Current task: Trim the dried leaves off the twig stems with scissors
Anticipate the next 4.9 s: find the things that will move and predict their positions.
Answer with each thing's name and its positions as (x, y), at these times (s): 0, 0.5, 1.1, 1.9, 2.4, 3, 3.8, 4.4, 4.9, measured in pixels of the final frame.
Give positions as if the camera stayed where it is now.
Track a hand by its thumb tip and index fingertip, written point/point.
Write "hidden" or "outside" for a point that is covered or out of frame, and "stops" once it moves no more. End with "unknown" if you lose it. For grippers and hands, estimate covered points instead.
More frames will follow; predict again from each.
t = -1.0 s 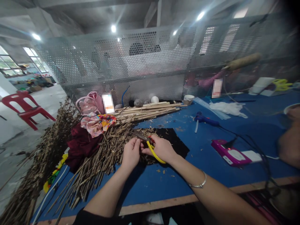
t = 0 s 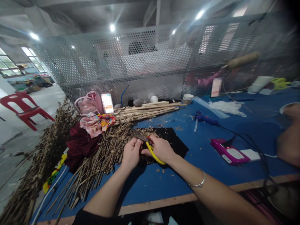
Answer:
scissors with yellow and red handles: (148, 142) (148, 141) (147, 143) (147, 144) (148, 142) (155, 134) (166, 128) (166, 131) (175, 141)
thin dried twig: (141, 144) (138, 141) (139, 142) (139, 141) (139, 139) (120, 126) hidden hidden hidden
left hand: (140, 139)/(143, 145) (136, 138)/(139, 145) (139, 139)/(142, 144) (138, 140)/(142, 142) (138, 139)/(139, 141) (121, 131)/(121, 129) (133, 136)/(133, 131) (129, 123)/(128, 121) (151, 144)/(151, 136)
right hand: (142, 151)/(150, 143) (143, 148)/(149, 141) (142, 153)/(146, 141) (141, 154)/(147, 144) (142, 150)/(149, 144) (149, 141)/(154, 139) (164, 124)/(157, 134) (168, 126)/(158, 137) (178, 159)/(171, 157)

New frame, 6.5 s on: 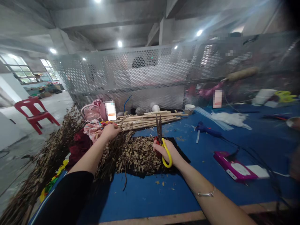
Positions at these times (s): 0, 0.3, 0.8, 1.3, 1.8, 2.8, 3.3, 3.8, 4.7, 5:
scissors with yellow and red handles: (161, 139) (158, 141) (158, 142) (156, 142) (154, 145) (154, 145) (153, 148) stops
thin dried twig: hidden hidden hidden hidden (113, 141) (145, 151) (146, 154) (144, 153) stops
left hand: (121, 130)/(119, 132) (113, 121)/(113, 124) (110, 139)/(111, 140) unknown
right hand: (153, 145)/(154, 147) (151, 147)/(153, 149) (151, 148)/(153, 149) (150, 149)/(155, 150) (148, 151)/(154, 150) (147, 152)/(152, 143) stops

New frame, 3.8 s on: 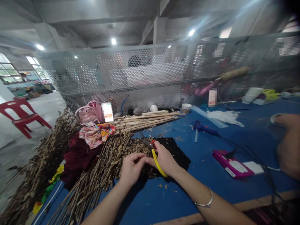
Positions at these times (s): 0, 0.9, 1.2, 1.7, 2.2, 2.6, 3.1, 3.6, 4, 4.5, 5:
thin dried twig: (145, 157) (144, 156) (145, 156) (144, 156) (144, 157) (144, 154) (139, 151) (145, 156) stops
left hand: (146, 158)/(147, 157) (146, 156)/(147, 158) (147, 157)/(148, 159) (144, 155)/(145, 153) (146, 157)/(149, 157) (142, 154)/(143, 153) (137, 149)/(136, 147) (148, 156)/(146, 155) stops
right hand: (147, 159)/(151, 148) (146, 158)/(152, 149) (147, 156)/(153, 151) (146, 157)/(151, 150) (145, 161)/(150, 149) (148, 156)/(152, 146) (146, 160)/(150, 149) (144, 162)/(148, 150) (144, 160)/(149, 150) (144, 159)/(151, 155) (142, 163)/(148, 152)

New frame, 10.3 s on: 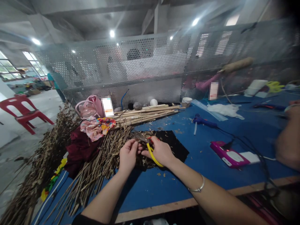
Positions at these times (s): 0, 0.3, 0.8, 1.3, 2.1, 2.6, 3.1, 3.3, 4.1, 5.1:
scissors with yellow and red handles: (148, 144) (147, 146) (146, 146) (146, 146) (146, 146) (146, 146) (146, 147) (146, 147) (159, 134) (156, 136)
thin dried twig: (140, 144) (141, 147) (141, 147) (141, 146) (140, 146) (139, 146) (139, 146) (139, 146) (107, 136) hidden
left hand: (138, 142)/(138, 141) (141, 143)/(142, 144) (141, 144)/(143, 145) (141, 143)/(143, 146) (140, 144)/(142, 146) (138, 143)/(140, 149) (137, 144)/(140, 146) (137, 143)/(140, 148) (111, 140)/(110, 138) (113, 138)/(108, 137)
right hand: (143, 152)/(149, 142) (142, 156)/(149, 145) (141, 155)/(149, 145) (141, 154)/(148, 146) (141, 154)/(148, 145) (141, 153)/(148, 148) (142, 157)/(148, 147) (142, 156)/(149, 147) (155, 135)/(159, 137) (153, 140)/(157, 141)

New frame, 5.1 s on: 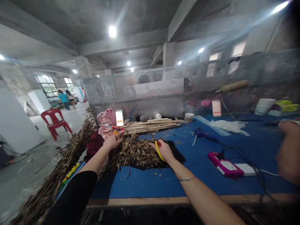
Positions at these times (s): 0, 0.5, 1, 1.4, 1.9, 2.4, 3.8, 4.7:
thin dried twig: hidden hidden hidden (130, 122) (148, 142) (145, 146) (145, 146) (138, 141)
left hand: (121, 141)/(118, 140) (129, 135)/(127, 136) unknown
right hand: (152, 145)/(157, 147) (153, 144)/(157, 146) (153, 144)/(157, 146) (154, 143)/(158, 146) (149, 142)/(153, 142) (147, 148)/(151, 147) (148, 148)/(149, 147) (151, 144)/(154, 143)

